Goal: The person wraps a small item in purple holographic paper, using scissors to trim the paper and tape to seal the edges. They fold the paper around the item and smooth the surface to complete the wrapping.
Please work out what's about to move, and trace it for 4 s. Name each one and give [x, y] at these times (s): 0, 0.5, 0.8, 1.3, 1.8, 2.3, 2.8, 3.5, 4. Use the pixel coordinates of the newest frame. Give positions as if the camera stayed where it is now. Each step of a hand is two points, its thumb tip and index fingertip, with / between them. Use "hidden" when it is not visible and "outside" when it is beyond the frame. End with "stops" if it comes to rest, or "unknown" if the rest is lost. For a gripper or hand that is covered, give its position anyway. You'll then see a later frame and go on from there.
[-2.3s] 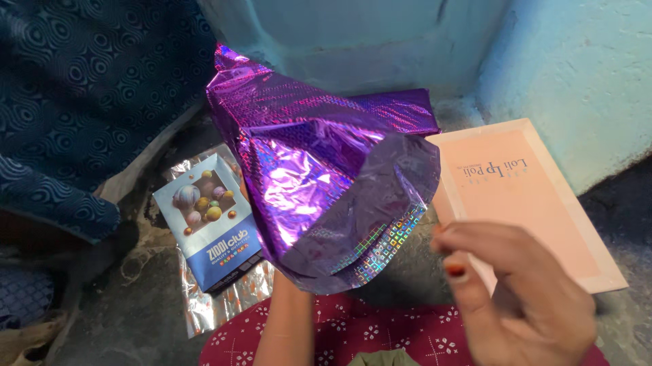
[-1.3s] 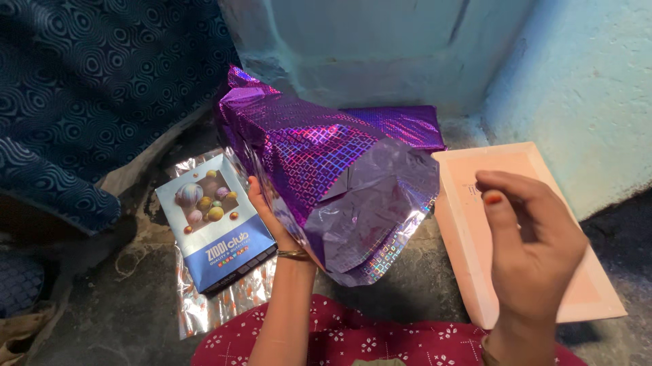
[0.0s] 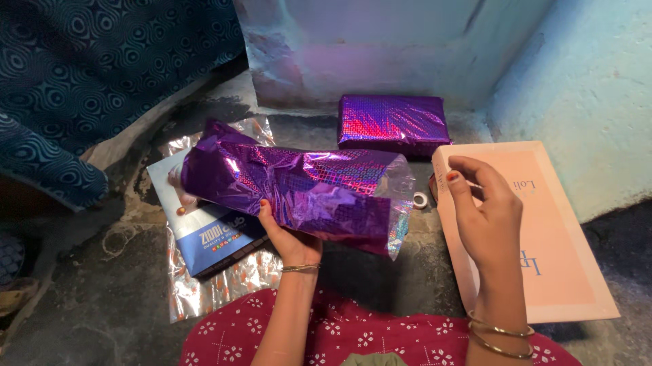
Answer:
box partly wrapped in loose purple holographic paper: [295, 191] [315, 161] [362, 163] [359, 216] [362, 205] [353, 198] [340, 196] [344, 192] [335, 188]
left hand: [264, 204]/[288, 186] [327, 220]/[271, 181] [340, 235]/[286, 182] [339, 250]/[315, 199] [333, 257]/[303, 195] [329, 251]/[288, 193] [317, 243]/[295, 204] [334, 231]/[286, 194] [330, 215]/[289, 184]
right hand: [453, 172]/[456, 159] [363, 205]/[379, 160] [374, 224]/[382, 201] [379, 246]/[381, 232] [364, 253]/[372, 245] [393, 234]/[400, 207] [394, 252]/[406, 235] [332, 261]/[351, 229] [328, 230]/[339, 200]

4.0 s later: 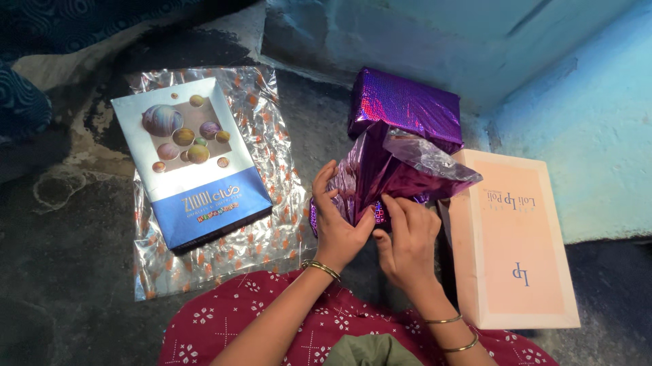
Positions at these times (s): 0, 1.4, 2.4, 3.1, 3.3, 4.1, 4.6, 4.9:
box partly wrapped in loose purple holographic paper: [385, 183] [391, 180] [386, 182] [396, 187] [396, 190] [397, 199] [390, 195] [389, 195]
left hand: [368, 209]/[330, 168] [380, 199]/[369, 174] [400, 208]/[379, 159] [404, 212]/[382, 162] [403, 216]/[378, 166] [403, 219]/[375, 169] [401, 212]/[369, 171] [402, 208]/[378, 171]
right hand: [374, 229]/[388, 197] [389, 180]/[391, 170] [394, 169]/[388, 152] [411, 171]/[412, 160] [453, 149]/[450, 151] [438, 141]/[442, 114] [410, 148]/[406, 139] [417, 158]/[414, 151]

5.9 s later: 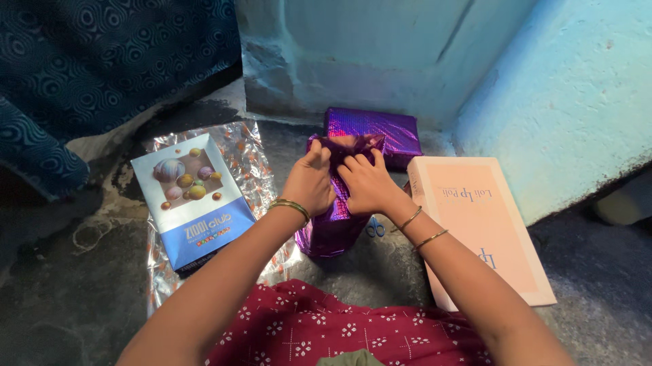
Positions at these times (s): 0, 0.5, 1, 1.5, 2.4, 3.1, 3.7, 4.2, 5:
box partly wrapped in loose purple holographic paper: [336, 193] [336, 191] [330, 188] [333, 182] [333, 188] [335, 180] [333, 185] [328, 188] [323, 192]
left hand: [333, 188]/[311, 168] [345, 154]/[332, 120] [262, 148]/[256, 140] [324, 184]/[290, 167] [299, 158]/[294, 154] [362, 198]/[346, 174] [357, 191]/[339, 169] [352, 199]/[338, 179] [331, 226]/[329, 205]
right hand: [351, 196]/[343, 173] [352, 201]/[344, 179] [334, 188]/[337, 173] [323, 188]/[339, 159] [316, 197]/[332, 173] [328, 194]/[333, 174] [373, 168]/[380, 143] [360, 171]/[364, 159] [344, 207]/[335, 192]

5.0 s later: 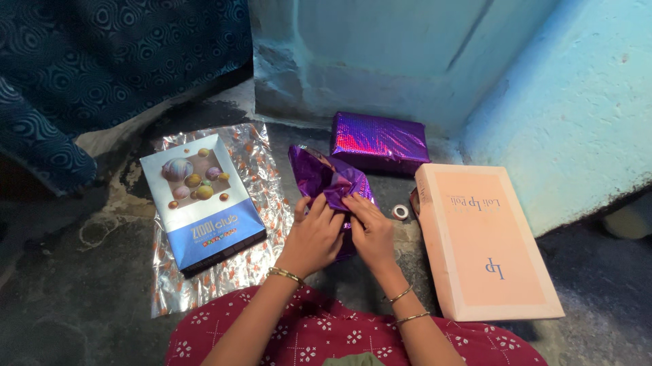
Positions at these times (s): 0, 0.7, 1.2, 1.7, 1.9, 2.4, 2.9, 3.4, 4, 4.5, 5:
box partly wrapped in loose purple holographic paper: [334, 198] [334, 200] [328, 195] [338, 195] [338, 197] [350, 204] [348, 199] [345, 196] [335, 193] [368, 191] [352, 182]
left hand: [340, 233]/[340, 211] [336, 230]/[334, 205] [330, 227]/[333, 206] [326, 216]/[284, 181] [336, 193]/[309, 181] [345, 181]/[344, 165] [353, 214]/[357, 184] [337, 209]/[309, 180] [324, 217]/[300, 172] [339, 215]/[332, 171] [320, 192]/[311, 161]
right hand: [354, 214]/[346, 198] [349, 224]/[344, 212] [333, 215]/[345, 184] [325, 244]/[329, 208] [332, 243]/[330, 215] [336, 246]/[340, 219] [334, 237]/[338, 216] [332, 237]/[340, 213] [338, 216]/[346, 202] [415, 178]/[408, 175] [344, 213]/[341, 197]

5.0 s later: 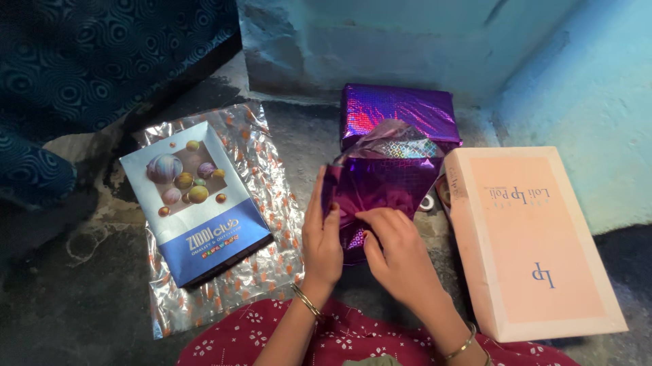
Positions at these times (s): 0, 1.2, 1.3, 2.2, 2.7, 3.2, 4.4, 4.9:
box partly wrapped in loose purple holographic paper: [375, 195] [368, 196] [364, 199] [354, 210] [376, 207] [377, 209] [367, 217] [372, 199]
left hand: [335, 209]/[322, 170] [338, 184]/[338, 168] [322, 188]/[327, 176] [324, 184]/[320, 178] [353, 244]/[364, 172] [271, 215]/[266, 202] [313, 251]/[295, 197] [318, 259]/[303, 206]
right hand: [367, 236]/[362, 215] [354, 199]/[356, 175] [354, 200]/[354, 179] [380, 180]/[366, 160] [435, 229]/[435, 191] [453, 222]/[456, 172] [371, 183]/[364, 170] [551, 140]/[505, 140]

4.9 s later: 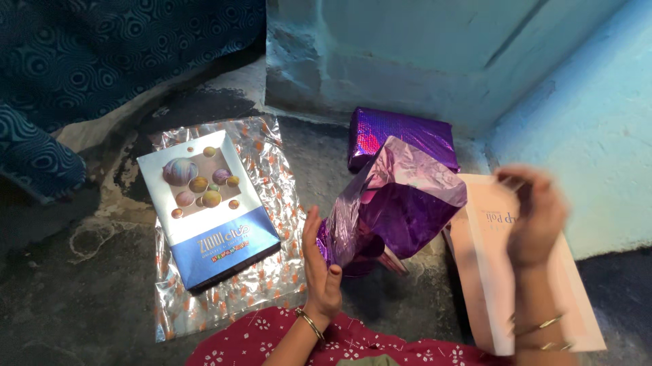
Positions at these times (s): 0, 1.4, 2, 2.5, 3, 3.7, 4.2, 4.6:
box partly wrapped in loose purple holographic paper: [382, 213] [380, 223] [388, 218] [384, 219] [392, 223] [395, 225] [390, 220] [388, 223]
left hand: [332, 266]/[316, 215] [363, 273]/[351, 226] [374, 280]/[361, 233] [377, 278]/[361, 228] [380, 278]/[372, 226] [364, 241]/[369, 222] stops
right hand: [548, 172]/[506, 169] [449, 236]/[454, 213] [368, 292]/[361, 241] [402, 265]/[395, 255] [438, 266]/[420, 239] [445, 209]/[431, 195] [442, 247]/[448, 243] [489, 195]/[485, 193]

